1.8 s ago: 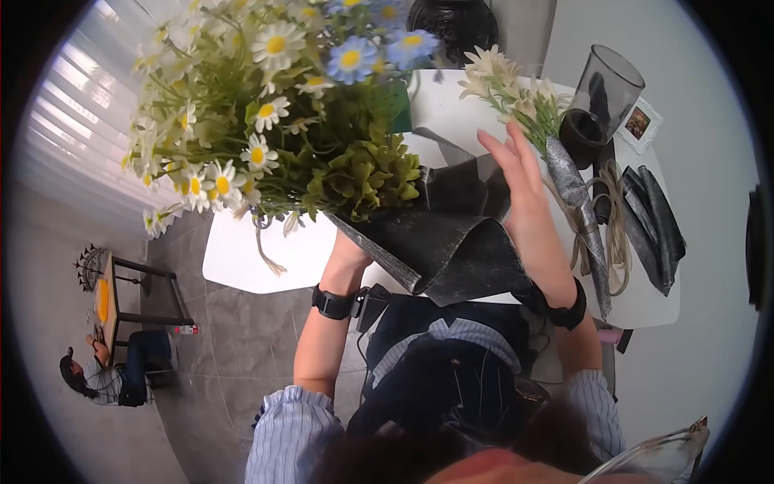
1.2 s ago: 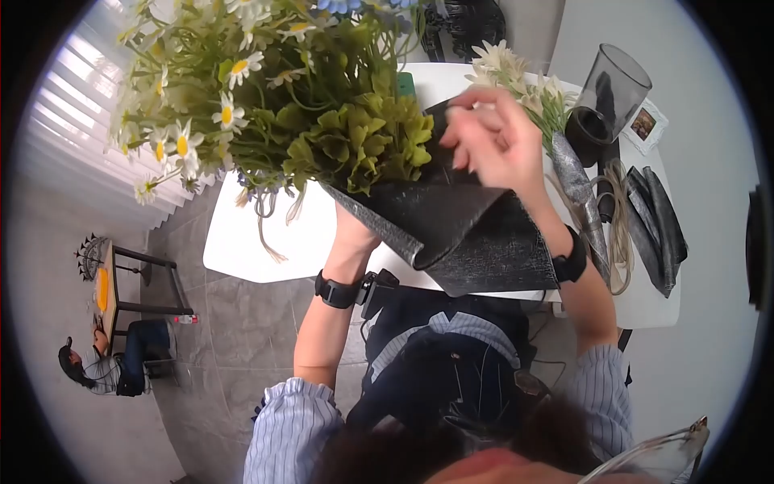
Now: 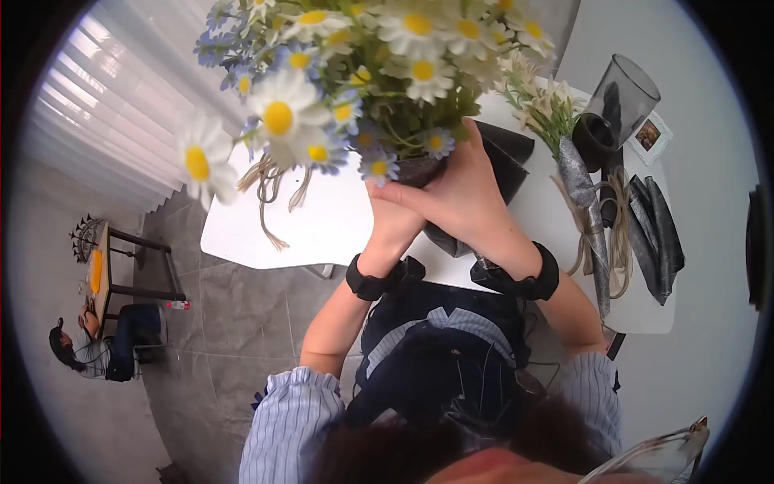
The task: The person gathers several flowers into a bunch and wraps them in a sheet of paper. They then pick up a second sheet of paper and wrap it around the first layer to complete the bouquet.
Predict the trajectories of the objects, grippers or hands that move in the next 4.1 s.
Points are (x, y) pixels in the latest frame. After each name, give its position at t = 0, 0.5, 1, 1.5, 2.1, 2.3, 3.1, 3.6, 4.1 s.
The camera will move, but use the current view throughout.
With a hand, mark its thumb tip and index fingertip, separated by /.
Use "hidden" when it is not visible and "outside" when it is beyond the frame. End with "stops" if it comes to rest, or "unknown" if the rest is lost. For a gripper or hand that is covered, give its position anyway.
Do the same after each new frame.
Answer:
bunch of white and blue daisies: (369, 79) (613, 70) (647, 85) (629, 70) (676, 101) (678, 98) (662, 96) (650, 98) (673, 140)
black wrapping paper sheet: (490, 163) (472, 175) (481, 198) (517, 317) (494, 280) (493, 295) (491, 316) (428, 272) (445, 257)
left hand: (446, 173)/(414, 135) (435, 144)/(399, 60) (440, 235)/(398, 202) (492, 206)/(500, 149) (455, 282)/(471, 262) (480, 212)/(492, 163) (524, 205)/(533, 177) (512, 181)/(509, 121) (491, 183)/(492, 144)
right hand: (388, 194)/(426, 118) (487, 146)/(486, 106) (542, 124)/(540, 97) (572, 173)/(542, 129) (619, 165)/(599, 126) (616, 153)/(604, 135) (582, 145)/(546, 137) (557, 158)/(500, 114) (589, 162)/(556, 124)

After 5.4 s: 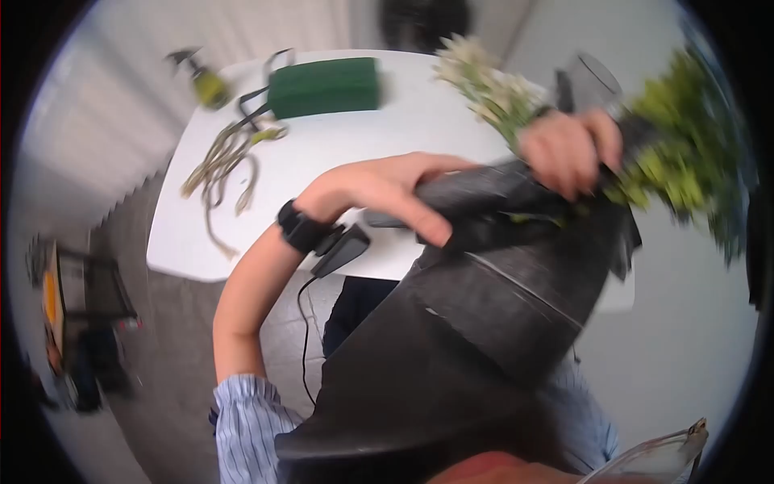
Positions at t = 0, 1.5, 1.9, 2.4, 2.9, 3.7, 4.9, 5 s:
bunch of white and blue daisies: (683, 151) (573, 99) (561, 79) (546, 92) (563, 96) (465, 94) (196, 39) (197, 51)
black wrapping paper sheet: (478, 315) (369, 250) (373, 211) (349, 199) (354, 179) (419, 289) (464, 110) (451, 124)
left hand: (446, 247)/(487, 179) (393, 185)/(372, 187) (317, 129)/(335, 109) (348, 112)/(356, 106) (434, 211)/(400, 146) (375, 195)/(386, 182) (344, 212)/(328, 149) (343, 222)/(330, 153)
right hand: (616, 184)/(612, 170) (466, 190)/(471, 121) (447, 163)/(449, 124) (449, 205)/(429, 148) (438, 162)/(432, 129) (380, 206)/(382, 174) (311, 224)/(374, 145) (315, 233)/(370, 153)

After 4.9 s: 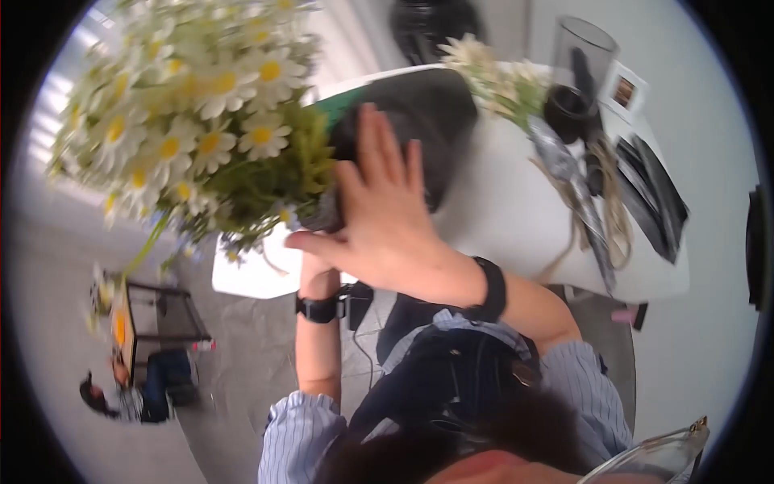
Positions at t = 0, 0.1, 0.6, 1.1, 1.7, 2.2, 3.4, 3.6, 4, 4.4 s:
bunch of white and blue daisies: (200, 127) (204, 134) (213, 107) (249, 90) (223, 123) (198, 166) (251, 137) (269, 130) (336, 110) (341, 98)
black wrapping paper sheet: (423, 121) (411, 139) (404, 167) (427, 154) (401, 171) (368, 206) (375, 181) (409, 173) (439, 191) (453, 182)
wrapped cream lily bouquet: (542, 133) (542, 133) (542, 133) (542, 133) (542, 133) (526, 112) (549, 144) stops
left hand: (339, 230)/(323, 181) (338, 238)/(324, 185) (324, 212)/(320, 158) (340, 188)/(340, 146) (304, 216)/(300, 185) (282, 246)/(274, 215) (341, 210)/(335, 175) (363, 215)/(358, 178) (391, 212)/(369, 167) (377, 209)/(344, 181)
right hand: (302, 243)/(347, 174) (306, 249)/(341, 181) (485, 345)/(462, 292) (420, 214)/(414, 194) (413, 260)/(403, 221) (537, 133)/(546, 121) (385, 203)/(382, 184) (352, 209)/(358, 177) (353, 205)/(367, 167) (355, 199)/(387, 161)

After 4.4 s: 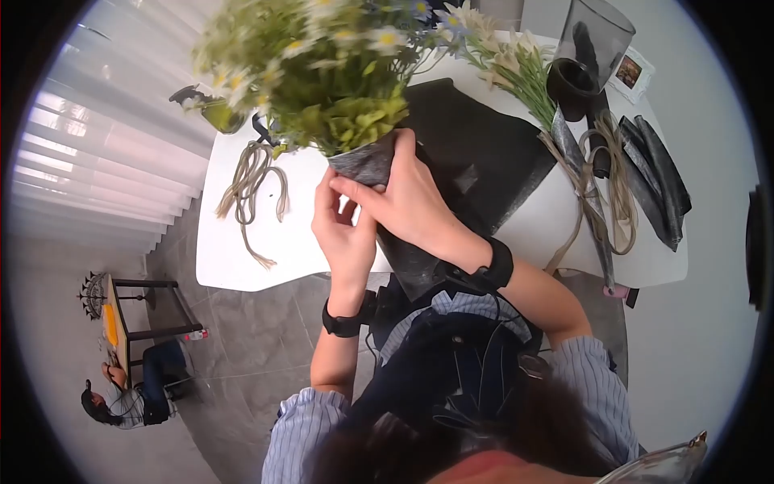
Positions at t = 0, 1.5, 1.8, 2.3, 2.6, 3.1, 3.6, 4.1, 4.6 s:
bunch of white and blue daisies: (327, 67) (341, 71) (370, 102) (462, 90) (444, 103) (420, 99) (413, 103) (418, 108) (418, 82)
black wrapping paper sheet: (460, 163) (473, 171) (427, 221) (394, 220) (384, 225) (378, 230) (375, 235) (369, 232) (440, 223)
left hand: (371, 195)/(332, 163) (372, 186)/(374, 174) (316, 186)/(338, 178) (300, 204)/(300, 193) (294, 218)/(292, 205) (286, 228)/(285, 217) (283, 226)/(279, 203) (269, 216)/(269, 194) (381, 156)/(388, 154)
right hand: (347, 186)/(383, 139) (338, 140)/(349, 129) (354, 117)/(357, 120) (440, 70)/(441, 70) (428, 108)/(428, 105) (400, 93)/(403, 96) (391, 93)/(392, 96) (399, 109)/(405, 112) (401, 110)/(406, 113)

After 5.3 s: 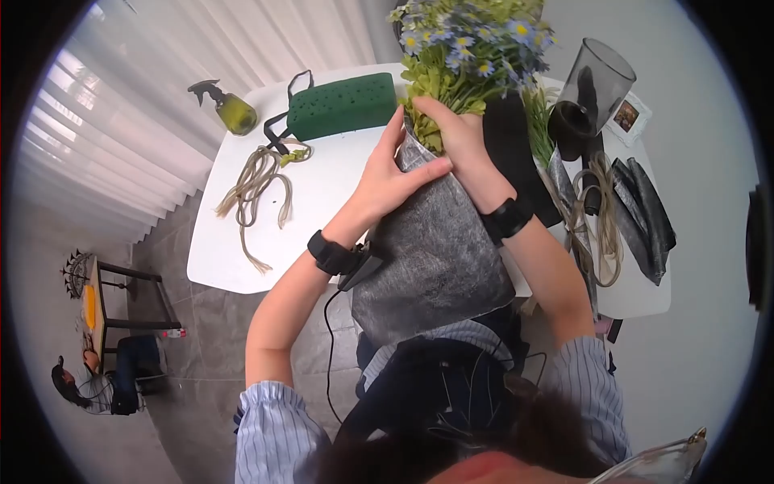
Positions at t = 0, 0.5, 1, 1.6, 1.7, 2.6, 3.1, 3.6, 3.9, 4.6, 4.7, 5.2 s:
bunch of white and blue daisies: (469, 54) (532, 70) (562, 79) (554, 81) (542, 64) (436, 44) (384, 1) (526, 84) (626, 102) (631, 135) (635, 143) (655, 180)
black wrapping paper sheet: (435, 242) (414, 251) (411, 249) (409, 233) (402, 225) (430, 203) (444, 187) (447, 150) (449, 129) (453, 190) (465, 197) (394, 235)
left hand: (436, 158)/(404, 107) (446, 152)/(414, 85) (435, 153)/(430, 91) (447, 157)/(423, 71) (455, 151)/(419, 65) (424, 99)/(392, 40) (417, 124)/(385, 74) (452, 165)/(427, 105) (456, 188)/(424, 95) (384, 80)/(393, 83) (340, 115)/(343, 113) (252, 165)/(259, 153)
right hand: (420, 99)/(422, 90) (435, 102)/(441, 82) (445, 105)/(452, 84) (452, 70)/(438, 66) (457, 48)/(432, 57) (441, 9)/outside (491, 115)/(500, 102) (402, 181)/(442, 127) (480, 168)/(487, 137) (528, 216)/(529, 173) (532, 210)/(533, 172) (514, 231)/(514, 202)

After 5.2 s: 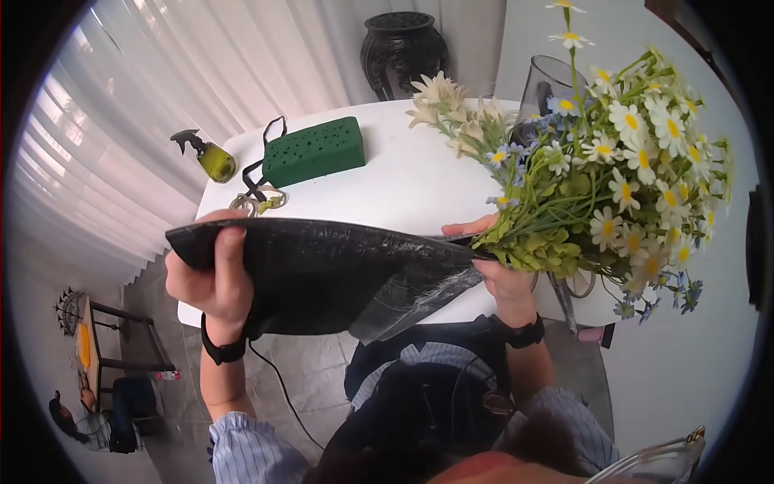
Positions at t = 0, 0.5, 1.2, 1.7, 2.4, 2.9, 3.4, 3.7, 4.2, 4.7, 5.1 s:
bunch of white and blue daisies: (605, 188) (631, 166) (543, 99) (528, 102) (186, 240) (210, 271) (231, 352) (234, 356) (242, 362) (210, 299) (363, 82)
black wrapping paper sheet: (345, 276) (396, 342) (345, 329) (319, 235) (367, 214) (389, 225) (391, 220) (368, 221) (362, 219) (369, 208) (401, 228)
left hand: (222, 226)/(227, 215) (249, 476)/(296, 477) (329, 194)/(411, 200) (161, 383)/(134, 336) (336, 270)/(321, 231) (288, 238)/(284, 217) (314, 181)/(320, 187) (320, 177)/(329, 182) (321, 175)/(332, 177) (329, 156)/(326, 165) (358, 188)/(341, 167)
right hand: (466, 260)/(463, 233) (511, 222)/(500, 211) (444, 203)/(434, 195) (429, 201)/(448, 168) (358, 275)/(355, 220) (355, 278)/(360, 244) (361, 276)/(372, 270) (359, 285)/(362, 262) (347, 296)/(358, 269) (341, 294)/(350, 259) (363, 185)/(385, 140)

